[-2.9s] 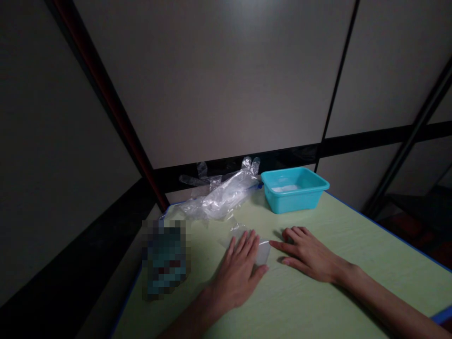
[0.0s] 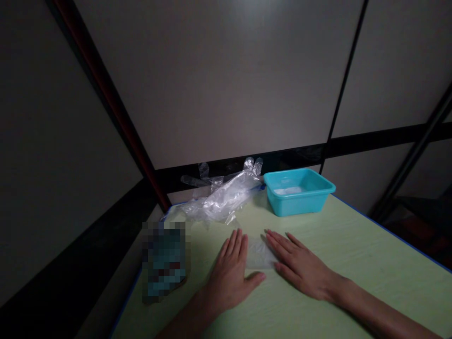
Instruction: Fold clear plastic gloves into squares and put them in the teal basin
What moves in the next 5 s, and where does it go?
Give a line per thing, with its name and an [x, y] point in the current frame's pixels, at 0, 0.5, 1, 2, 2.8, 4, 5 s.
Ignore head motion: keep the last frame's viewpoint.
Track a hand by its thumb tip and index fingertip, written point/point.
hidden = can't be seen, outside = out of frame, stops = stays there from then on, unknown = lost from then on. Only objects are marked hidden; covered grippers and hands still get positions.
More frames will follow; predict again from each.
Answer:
folded clear plastic glove: [260, 252] [265, 260] [266, 260] [262, 252] [261, 251] [262, 251] [263, 257]
left hand: [260, 275]/[248, 237] [238, 254]/[245, 227] [257, 266]/[263, 245] [273, 309]/[287, 272] [275, 320]/[287, 273] [277, 328]/[285, 270] [267, 280]/[251, 238]
right hand: [276, 265]/[265, 237] [287, 249]/[276, 235] [289, 266]/[287, 271] [302, 285]/[289, 287] [303, 286]/[291, 289] [304, 282]/[288, 282] [300, 283]/[288, 285]

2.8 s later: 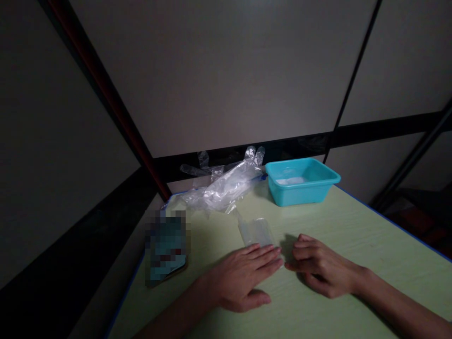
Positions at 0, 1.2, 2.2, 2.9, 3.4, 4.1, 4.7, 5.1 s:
left hand: [273, 305]/[286, 262] [275, 313]/[285, 259] [266, 267]/[251, 228] [263, 261]/[255, 227] [267, 270]/[265, 253] [261, 261]/[263, 255] [254, 245]/[253, 245] [250, 245]/[246, 227]
right hand: [301, 274]/[290, 276] [304, 271]/[287, 270] [299, 272]/[286, 273] [286, 267]/[291, 275] [290, 267]/[285, 267] [279, 237]/[284, 238] [273, 231]/[274, 219] [269, 224]/[268, 217]

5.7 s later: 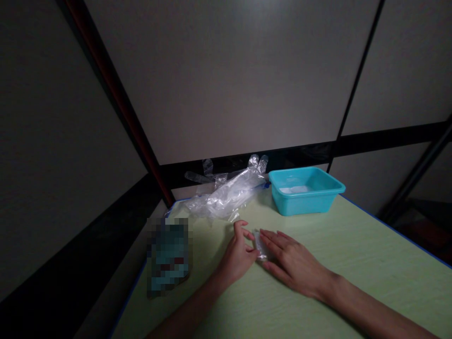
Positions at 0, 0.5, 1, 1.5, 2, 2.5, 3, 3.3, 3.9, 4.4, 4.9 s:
folded clear plastic glove: [263, 247] [262, 246] [260, 248] [265, 249] [264, 249] [266, 247] [266, 247] [266, 248] [267, 248] [269, 257] [263, 245]
left hand: [255, 252]/[248, 227] [256, 253]/[245, 229] [248, 244]/[247, 229] [263, 267]/[265, 241] [265, 273]/[265, 243] [255, 264]/[256, 231] [256, 267]/[258, 234] [253, 257]/[259, 249] [257, 245]/[251, 246] [256, 241]/[270, 247] [254, 239]/[260, 231]
right hand: [266, 266]/[257, 239] [265, 279]/[256, 242] [265, 280]/[256, 240] [269, 278]/[260, 239] [270, 279]/[260, 240] [281, 263]/[272, 254] [278, 256]/[278, 261] [277, 248]/[276, 253] [269, 249]/[278, 246] [283, 263]/[278, 262] [275, 236]/[272, 219]

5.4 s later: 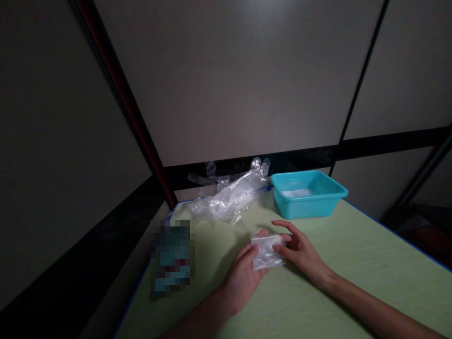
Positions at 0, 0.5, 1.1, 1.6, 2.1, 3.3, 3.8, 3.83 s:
left hand: [261, 244]/[265, 234] [259, 242]/[258, 247] [255, 239]/[254, 246] [256, 240]/[253, 243] [256, 239]/[253, 247] [263, 250]/[260, 232] [262, 251]/[254, 229] [262, 251]/[254, 228]
right hand: [274, 247]/[273, 223] [274, 244]/[278, 232] [272, 254]/[266, 247] [272, 251]/[267, 244] [272, 251]/[267, 245] [275, 246]/[269, 234] stops

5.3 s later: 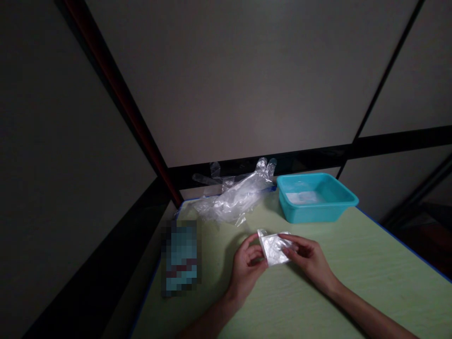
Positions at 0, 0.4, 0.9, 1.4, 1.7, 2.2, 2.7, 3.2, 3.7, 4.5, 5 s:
folded clear plastic glove: [276, 249] [275, 251] [274, 251] [274, 251] [274, 251] [276, 245] [276, 248] [274, 253] [282, 267] [288, 277] [288, 277]
left hand: [274, 260]/[262, 234] [269, 253]/[264, 238] [271, 255]/[264, 236] [270, 254]/[262, 237] [269, 254]/[260, 235] [269, 257]/[260, 237] [269, 257]/[261, 240] [262, 250]/[253, 235] [272, 259]/[262, 240] [276, 266]/[268, 244] [275, 266]/[268, 245]
right hand: [282, 250]/[277, 238] [281, 253]/[275, 241] [281, 254]/[274, 243] [280, 253]/[274, 244] [281, 252]/[274, 243] [283, 248]/[277, 237] [283, 249]/[277, 239] [279, 256]/[272, 239] [282, 255]/[276, 226] [279, 262]/[275, 232] [278, 261]/[274, 233]

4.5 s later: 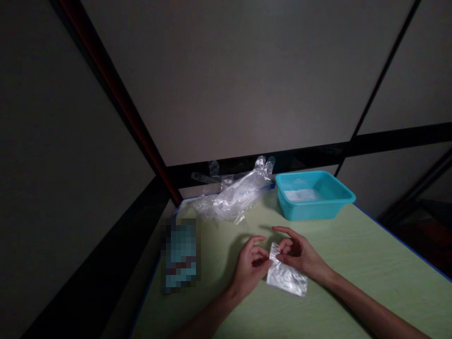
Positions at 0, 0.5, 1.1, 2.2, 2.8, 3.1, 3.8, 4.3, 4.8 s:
folded clear plastic glove: [285, 273] [285, 273] [285, 274] [285, 275] [294, 264] [324, 230] [346, 184] [319, 235] [318, 252]
teal plastic basin: [314, 195] [314, 195] [314, 195] [314, 195] [314, 195] [314, 195] [317, 197] [317, 235] [323, 250]
left hand: [274, 262]/[266, 241] [273, 262]/[266, 242] [273, 263]/[266, 242] [272, 264]/[266, 242] [268, 247]/[262, 238] [279, 205]/[275, 207] [282, 196]/[281, 197] [270, 228]/[269, 228] [271, 241]/[271, 240]
right hand: [276, 259]/[273, 230] [276, 258]/[273, 231] [276, 256]/[273, 232] [276, 260]/[272, 233] [283, 248]/[279, 224] [312, 215]/[306, 194] [341, 172]/[338, 156] [314, 228]/[295, 202] [320, 253]/[290, 222]

